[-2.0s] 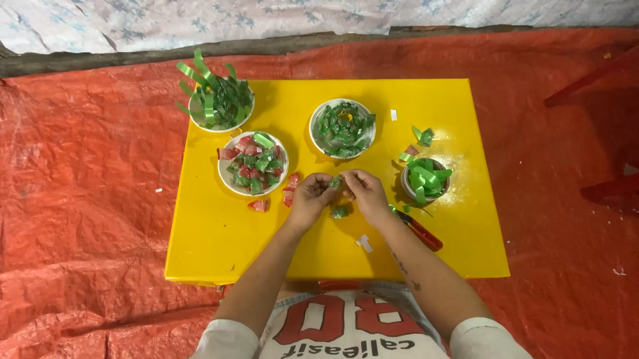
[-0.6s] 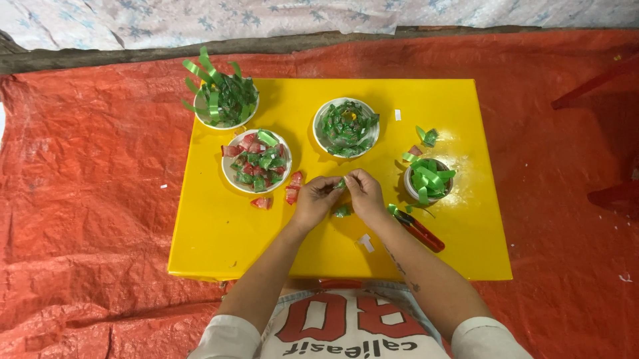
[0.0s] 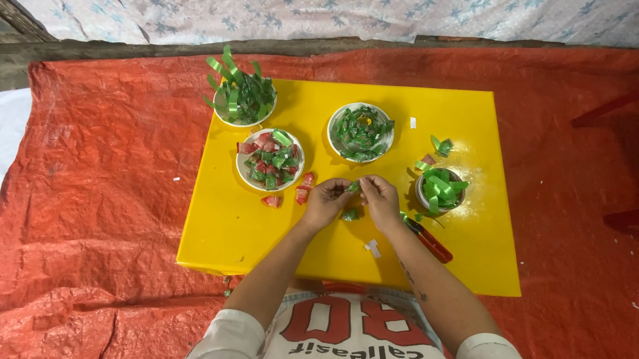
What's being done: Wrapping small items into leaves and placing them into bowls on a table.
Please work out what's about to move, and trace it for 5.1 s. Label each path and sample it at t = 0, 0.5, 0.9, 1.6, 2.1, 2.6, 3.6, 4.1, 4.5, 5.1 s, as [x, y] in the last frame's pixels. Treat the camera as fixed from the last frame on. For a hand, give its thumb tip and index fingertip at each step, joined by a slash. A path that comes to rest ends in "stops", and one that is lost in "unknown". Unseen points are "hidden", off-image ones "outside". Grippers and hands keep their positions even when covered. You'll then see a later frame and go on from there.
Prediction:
small green wrapped piece: [352, 186] [354, 188] [337, 187] [258, 175] hidden hidden hidden hidden hidden hidden
small green wrapped piece: [349, 214] [349, 214] [349, 214] [349, 214] [349, 214] [349, 214] [348, 194] [347, 185] [355, 181] [354, 186]
left hand: [355, 193]/[353, 181] [356, 194]/[355, 183] [334, 193]/[329, 183] [264, 177]/[258, 166] [322, 257]/[382, 232] outside/[471, 320] [352, 210]/[355, 194] [346, 185]/[349, 178] [349, 188]/[351, 173] [354, 193]/[353, 182]
right hand: [364, 180]/[357, 184] [367, 179]/[359, 182] [371, 178]/[365, 172] [370, 178]/[363, 177] [368, 178]/[360, 181] [366, 177]/[360, 177] [368, 181]/[363, 180] [376, 177]/[373, 176] [357, 187]/[361, 173] [360, 185]/[358, 183]

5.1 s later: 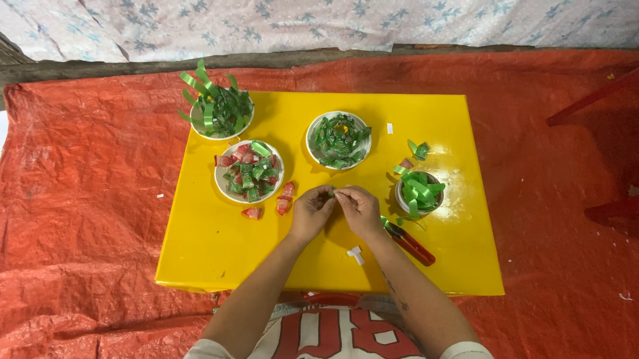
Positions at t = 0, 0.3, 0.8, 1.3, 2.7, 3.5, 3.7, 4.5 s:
left hand: [334, 200]/[332, 189] [330, 196]/[333, 189] [330, 198]/[331, 189] [332, 201]/[336, 185] [323, 198]/[325, 189] [326, 195]/[324, 190] [321, 193]/[325, 187] [324, 198]/[327, 193]
right hand: [338, 192]/[336, 190] [342, 191]/[340, 188] [356, 188]/[353, 175] [344, 198]/[341, 190] [336, 196]/[333, 192] [335, 197]/[331, 187] [332, 200]/[326, 187] [336, 195]/[332, 194]

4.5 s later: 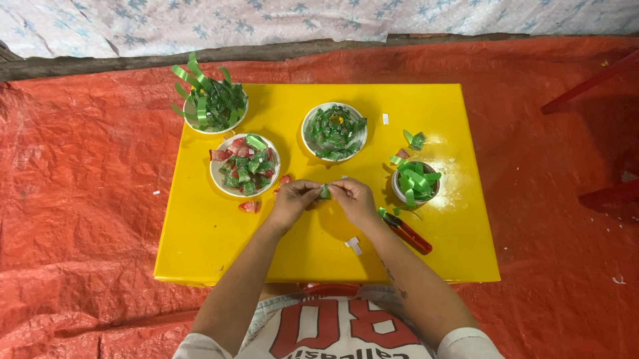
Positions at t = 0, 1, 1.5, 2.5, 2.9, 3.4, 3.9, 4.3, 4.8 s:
small green wrapped piece: [324, 192] [327, 198] [328, 199] [286, 190] [232, 163] hidden hidden hidden hidden
small green wrapped piece: [417, 141] [417, 141] [417, 141] [417, 141] [417, 141] [417, 141] [419, 136] [428, 131] [362, 174]
light green ribbon leaf: [407, 136] [407, 136] [407, 136] [407, 136] [407, 136] [407, 136] [410, 134] [416, 124] [348, 173]
left hand: [320, 190]/[323, 186] [325, 194]/[327, 191] [326, 195]/[326, 192] [287, 195]/[280, 188] [227, 165]/[229, 161] [262, 190]/[255, 184] [263, 191]/[258, 184] [264, 190]/[261, 184] [302, 199]/[304, 195]
right hand: [332, 187]/[329, 186] [334, 190]/[331, 196] [331, 188]/[331, 192] [359, 209]/[355, 204] [383, 229]/[377, 221] [434, 145]/[437, 137] [413, 140]/[417, 129] [417, 135]/[421, 126] [356, 182]/[365, 162]

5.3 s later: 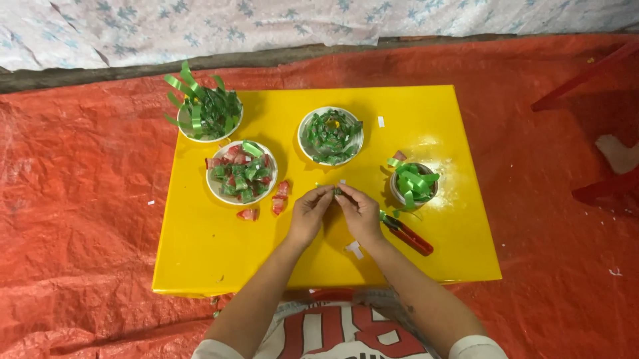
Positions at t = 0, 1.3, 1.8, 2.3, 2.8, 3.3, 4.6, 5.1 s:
small green wrapped piece: [336, 191] [334, 194] [335, 195] [332, 198] [338, 197] [342, 194] [333, 201] [215, 190]
left hand: [331, 191]/[335, 184] [332, 194]/[332, 189] [333, 193]/[335, 189] [326, 196]/[330, 190] [329, 197]/[321, 179] [325, 197]/[326, 187] [337, 204]/[337, 195] [221, 191]/[214, 185]
right hand: [338, 195]/[339, 182] [339, 192]/[336, 193] [339, 190]/[335, 192] [339, 189]/[339, 198] [346, 188]/[343, 196] [352, 185]/[345, 192] [345, 191]/[342, 198] [340, 191]/[338, 192]

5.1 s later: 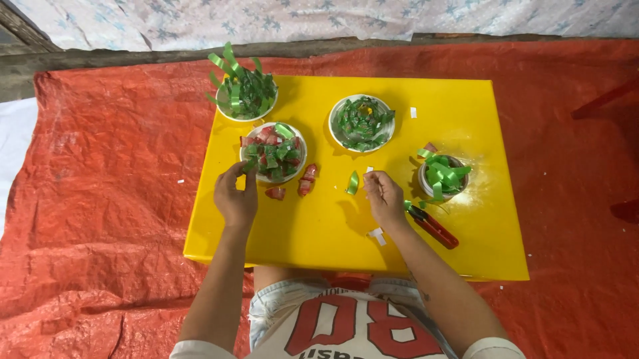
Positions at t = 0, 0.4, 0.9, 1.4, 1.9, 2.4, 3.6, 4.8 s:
small green wrapped piece: [248, 167] [255, 152] hidden hidden hidden hidden hidden hidden
small red wrapped piece: [430, 148] [430, 148] [430, 148] [430, 148] [415, 144] [397, 141] [355, 184] [353, 189]
left hand: [253, 168]/[247, 162] [261, 161]/[257, 150] [253, 165]/[247, 155] [252, 166]/[251, 162] [251, 166]/[250, 163] [251, 166]/[249, 162] [351, 182]/[357, 179] [350, 192]/[353, 183]
right hand: [368, 177]/[365, 179] [366, 179]/[364, 184] [402, 159]/[408, 149] [427, 185]/[442, 167] [412, 157]/[427, 152] [394, 144]/[404, 146] [363, 182]/[360, 184] [360, 185]/[360, 190]

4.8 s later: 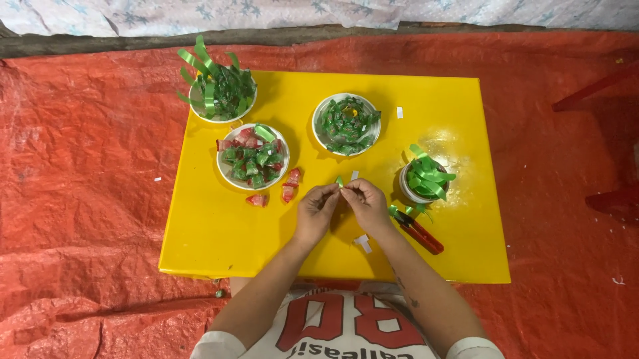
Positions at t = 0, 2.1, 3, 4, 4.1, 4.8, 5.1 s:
small red wrapped piece: [337, 192] [260, 152] hidden hidden hidden hidden hidden
small red wrapped piece: [257, 200] [257, 200] [265, 210] [231, 162] [234, 160] hidden hidden
pair of red wrapped pieces: [291, 185] [291, 185] [291, 185] [308, 183] [296, 171] [253, 154] [253, 154]
left hand: [334, 195]/[337, 185] [493, 312]/[501, 309] [271, 209]/[271, 207] [234, 168]/[235, 163] [233, 169]/[233, 162] [231, 170]/[230, 162] [228, 170]/[228, 165]
right hand: [344, 187]/[344, 192] [271, 155]/[271, 144] [337, 202]/[340, 202] [299, 192]/[301, 178] [288, 183]/[289, 166] [332, 171]/[333, 150] [339, 185]/[334, 176]

